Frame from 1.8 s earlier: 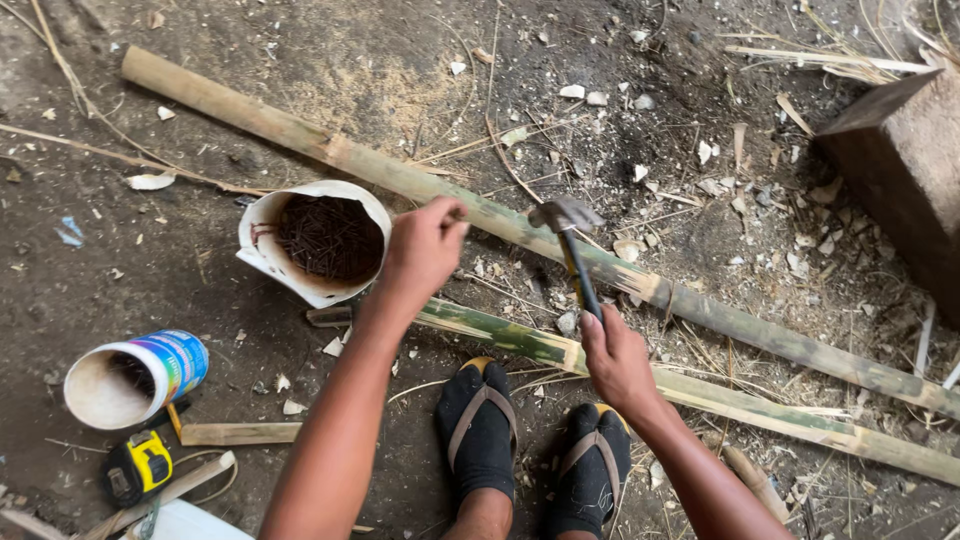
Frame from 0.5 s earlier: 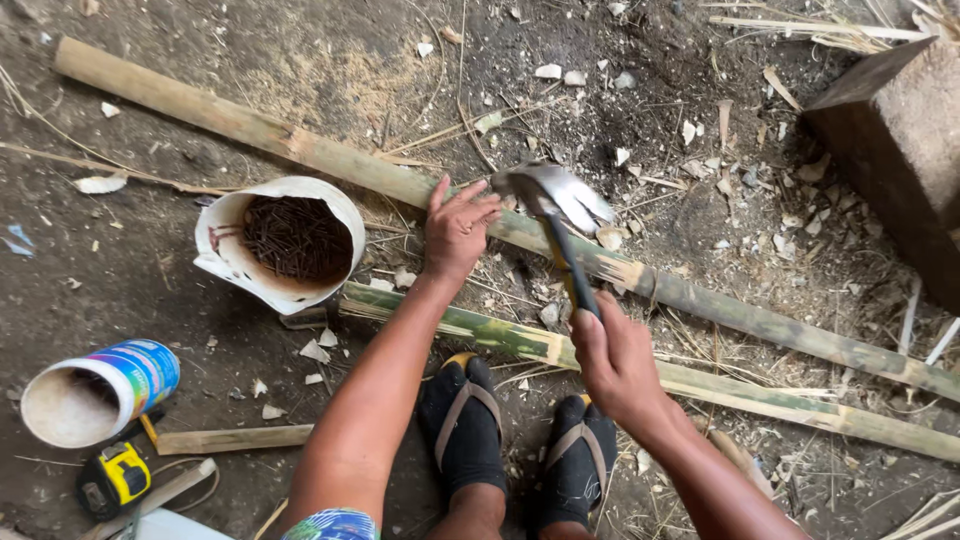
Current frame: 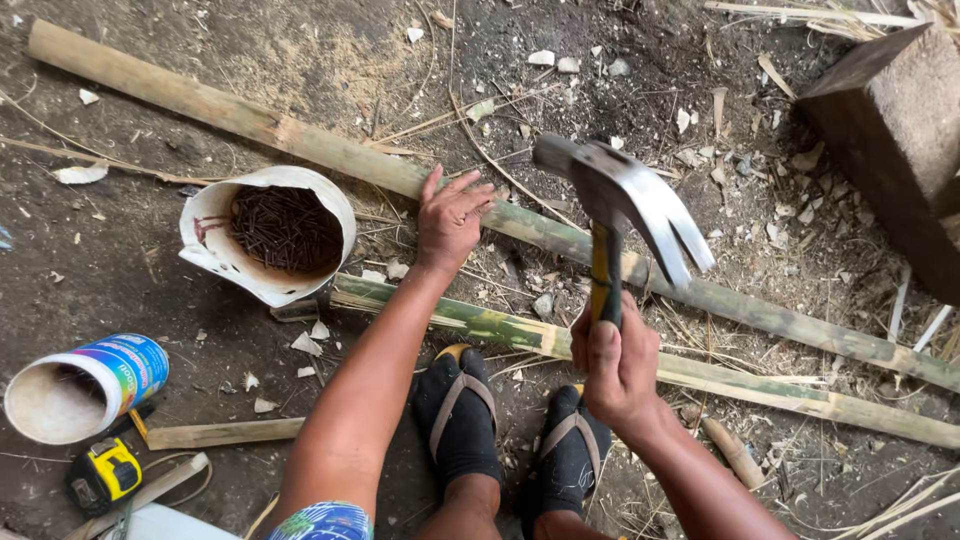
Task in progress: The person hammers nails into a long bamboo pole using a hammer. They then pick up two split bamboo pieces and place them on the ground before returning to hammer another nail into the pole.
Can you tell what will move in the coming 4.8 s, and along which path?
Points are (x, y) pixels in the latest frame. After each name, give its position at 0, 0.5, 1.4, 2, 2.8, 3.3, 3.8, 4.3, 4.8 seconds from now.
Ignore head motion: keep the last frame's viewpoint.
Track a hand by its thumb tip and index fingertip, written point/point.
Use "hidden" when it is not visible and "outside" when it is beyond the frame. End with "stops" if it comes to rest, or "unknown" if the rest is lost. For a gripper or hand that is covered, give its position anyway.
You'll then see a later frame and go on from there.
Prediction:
claw hammer with black and yellow handle: (607, 243) (538, 241) (601, 245) (547, 256) (533, 255) (503, 256) (530, 246) (542, 256) (539, 255)
long bamboo pole: (498, 216) (498, 216) (508, 219) (476, 208) (436, 192) stops
left hand: (488, 200)/(494, 201) (484, 198)/(497, 193) (407, 175)/(416, 152) (463, 215)/(476, 186) (365, 194)/(362, 193) (288, 218)/(287, 221) (327, 204)/(322, 195) (497, 198)/(492, 198) (488, 196)/(488, 197)
right hand: (606, 334)/(584, 336) (552, 291)/(556, 304) (604, 305)/(594, 328) (560, 313)/(566, 328) (552, 317)/(553, 335) (526, 322)/(532, 347) (554, 310)/(559, 331) (557, 307)/(559, 325) (555, 304)/(561, 323)

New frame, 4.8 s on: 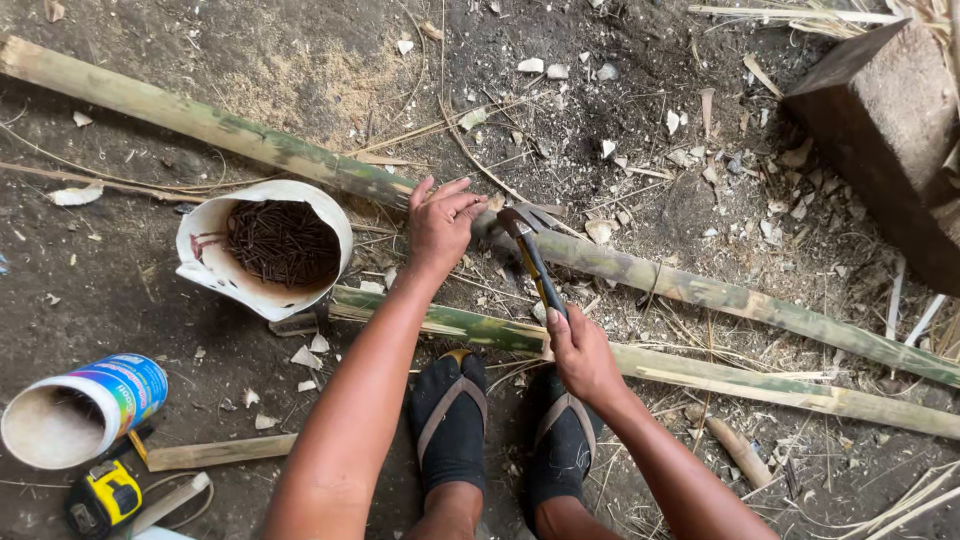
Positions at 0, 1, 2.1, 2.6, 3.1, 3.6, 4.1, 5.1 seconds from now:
claw hammer with black and yellow handle: (535, 262) (569, 264) (564, 262) (550, 266) (539, 262) (456, 265) (525, 261) (543, 270)
long bamboo pole: (495, 231) (495, 231) (486, 228) (474, 218) (476, 221) (504, 233) stops
left hand: (483, 206)/(483, 207) (479, 209)/(484, 210) (460, 239)/(481, 181) (404, 199)/(426, 183) (435, 218)/(463, 195) (299, 235)/(299, 232) (347, 227)/(350, 213) (492, 212)/(490, 205)
right hand: (553, 311)/(560, 330) (569, 312)/(559, 311) (573, 317)/(575, 336) (561, 318)/(569, 339) (552, 316)/(562, 330) (483, 327)/(495, 339) (542, 320)/(543, 335) (555, 318)/(559, 327)

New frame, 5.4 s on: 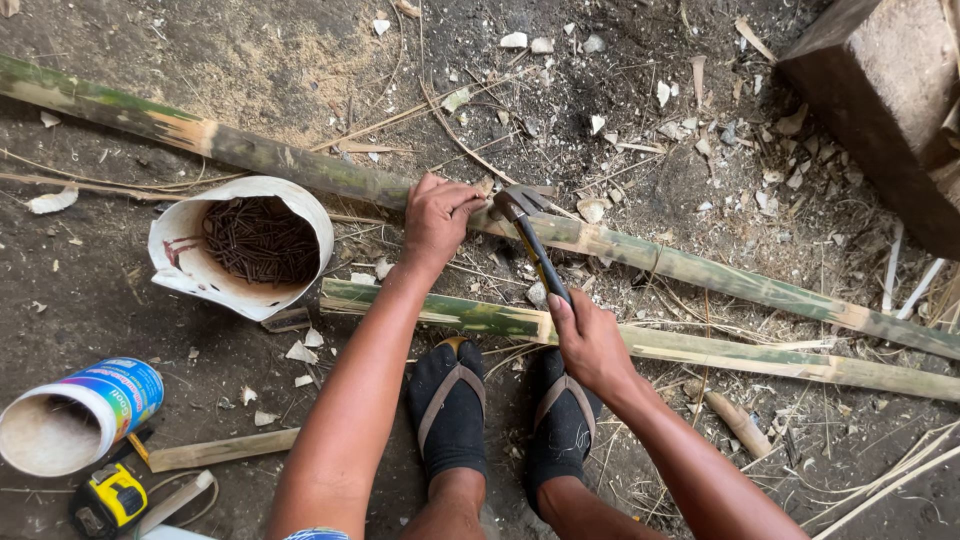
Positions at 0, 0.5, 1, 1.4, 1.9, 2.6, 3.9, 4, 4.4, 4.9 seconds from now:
claw hammer with black and yellow handle: (533, 246) (535, 240) (561, 243) (568, 237) (598, 221) (536, 250) (536, 236) stops
long bamboo pole: (495, 219) (495, 219) (495, 219) (495, 219) (484, 202) (466, 195) stops
left hand: (481, 203)/(480, 200) (484, 204)/(487, 203) (481, 202)/(482, 201) (515, 223)/(507, 189) (442, 197)/(458, 186) (425, 179)/(440, 163) (278, 236)/(277, 237) (292, 229)/(289, 225) (473, 182)/(475, 177) (484, 183)/(479, 179)
right hand: (556, 298)/(558, 322) (561, 300)/(563, 311) (574, 315)/(570, 326) (581, 298)/(581, 315) (600, 287)/(592, 311) (551, 303)/(561, 318) (548, 286)/(560, 305) (545, 290)/(557, 307) (547, 287)/(566, 280) (552, 284)/(561, 299)

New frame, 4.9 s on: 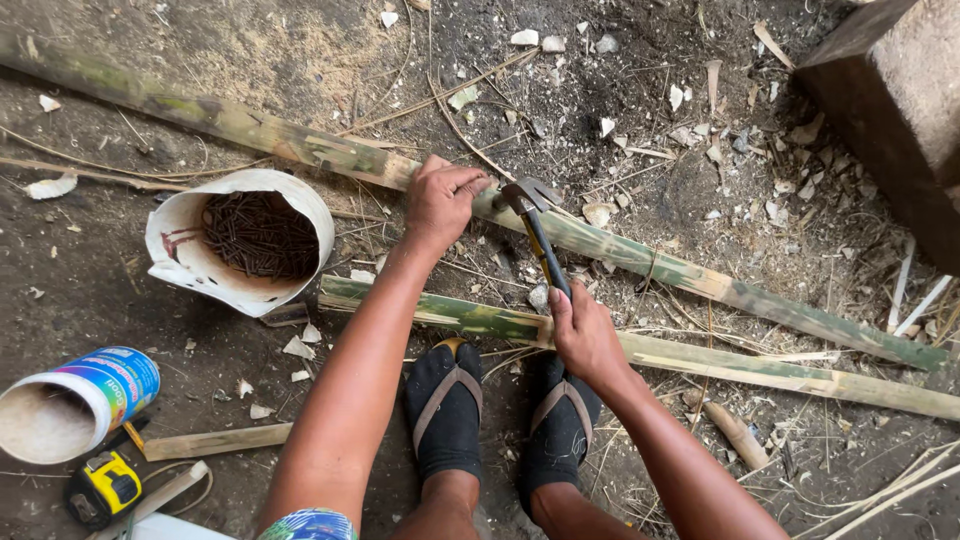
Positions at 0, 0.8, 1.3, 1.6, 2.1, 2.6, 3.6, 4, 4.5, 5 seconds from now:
claw hammer with black and yellow handle: (540, 240) (529, 232) (573, 234) (547, 234) (469, 249) (525, 255) (606, 245) (609, 212) (608, 201) (514, 157)
long bamboo pole: (487, 202) (487, 202) (487, 202) (487, 202) (487, 202) (487, 202) (489, 227) (457, 199) (459, 197) (471, 192)
left hand: (489, 184)/(484, 180) (493, 198)/(488, 197) (493, 197)/(490, 193) (492, 199)/(490, 189) (309, 238)/(283, 240) (268, 227)/(253, 243) (483, 172)/(471, 188) (511, 191)/(512, 188) (452, 214)/(441, 209) (524, 240)/(502, 233)
right hand: (554, 290)/(562, 305) (555, 290)/(562, 308) (583, 315)/(576, 322) (561, 291)/(561, 303) (492, 307)/(505, 326) (540, 315)/(549, 332) (587, 308)/(608, 311) (609, 270)/(623, 262) (609, 279)/(622, 278) (537, 237)/(547, 227)

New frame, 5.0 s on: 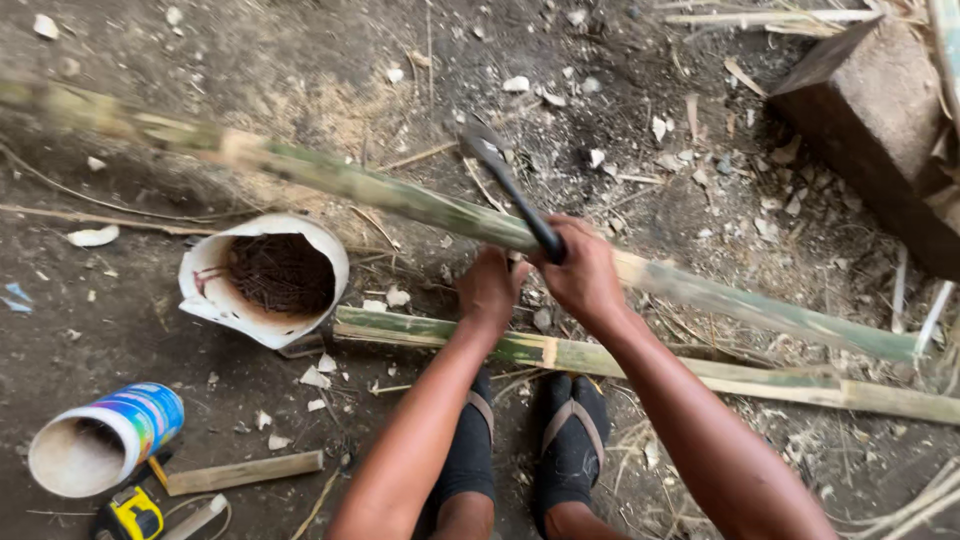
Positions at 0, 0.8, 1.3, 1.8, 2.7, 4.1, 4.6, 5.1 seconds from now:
claw hammer with black and yellow handle: (511, 189) (608, 236) (609, 232) (573, 245) (538, 264) (546, 252) (641, 248) (538, 175)
long bamboo pole: (473, 222) (436, 211) (434, 203) (418, 208) (403, 207) (403, 207) (377, 202) (326, 197)
left hand: (526, 266)/(505, 260) (486, 237)/(472, 209) (474, 238)/(464, 252) (460, 243)/(459, 221) (483, 214)/(478, 215) (487, 227)/(486, 218) (430, 221)/(439, 218) (381, 215)/(375, 224)
right hand: (537, 261)/(546, 252) (622, 284)/(629, 279) (626, 274)/(634, 271) (603, 279)/(608, 275) (560, 313)/(568, 316) (558, 303)/(568, 314) (626, 292)/(637, 292) (536, 240)/(550, 237)

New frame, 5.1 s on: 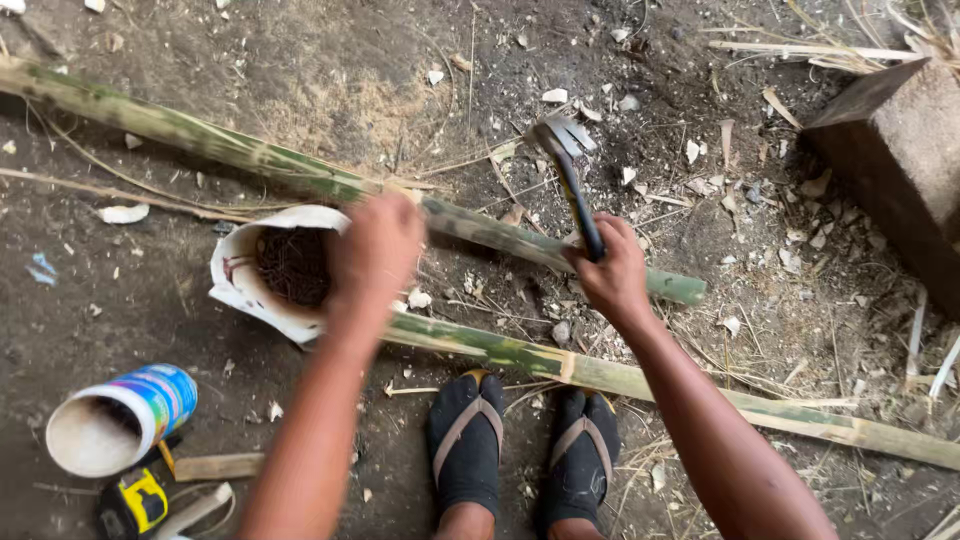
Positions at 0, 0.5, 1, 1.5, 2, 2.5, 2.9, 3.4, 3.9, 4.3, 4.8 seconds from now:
claw hammer with black and yellow handle: (571, 187) (619, 238) (594, 238) (480, 295) (533, 287) (573, 279) (574, 282) (578, 276) (576, 263) (590, 262) (638, 329)
long bamboo pole: (360, 193) (392, 189) (371, 188) (389, 196) stops
left hand: (413, 216)/(406, 224) (511, 255)/(482, 248) (521, 265)/(493, 254) (339, 259)/(339, 256) (334, 265)/(331, 264) (483, 252)/(486, 241) (526, 224)/(518, 215) (526, 229)/(524, 224) (527, 231)/(523, 230) (525, 229)/(527, 228) (509, 236)/(511, 216)
right hand: (564, 253)/(577, 251) (621, 277)/(628, 269) (607, 281)/(611, 277) (496, 349)/(517, 353) (532, 347)/(556, 360) (573, 334)/(585, 336) (575, 335)/(583, 337) (584, 328)/(590, 337) (593, 319)/(597, 329) (604, 316)/(611, 322) (641, 381)/(640, 392)

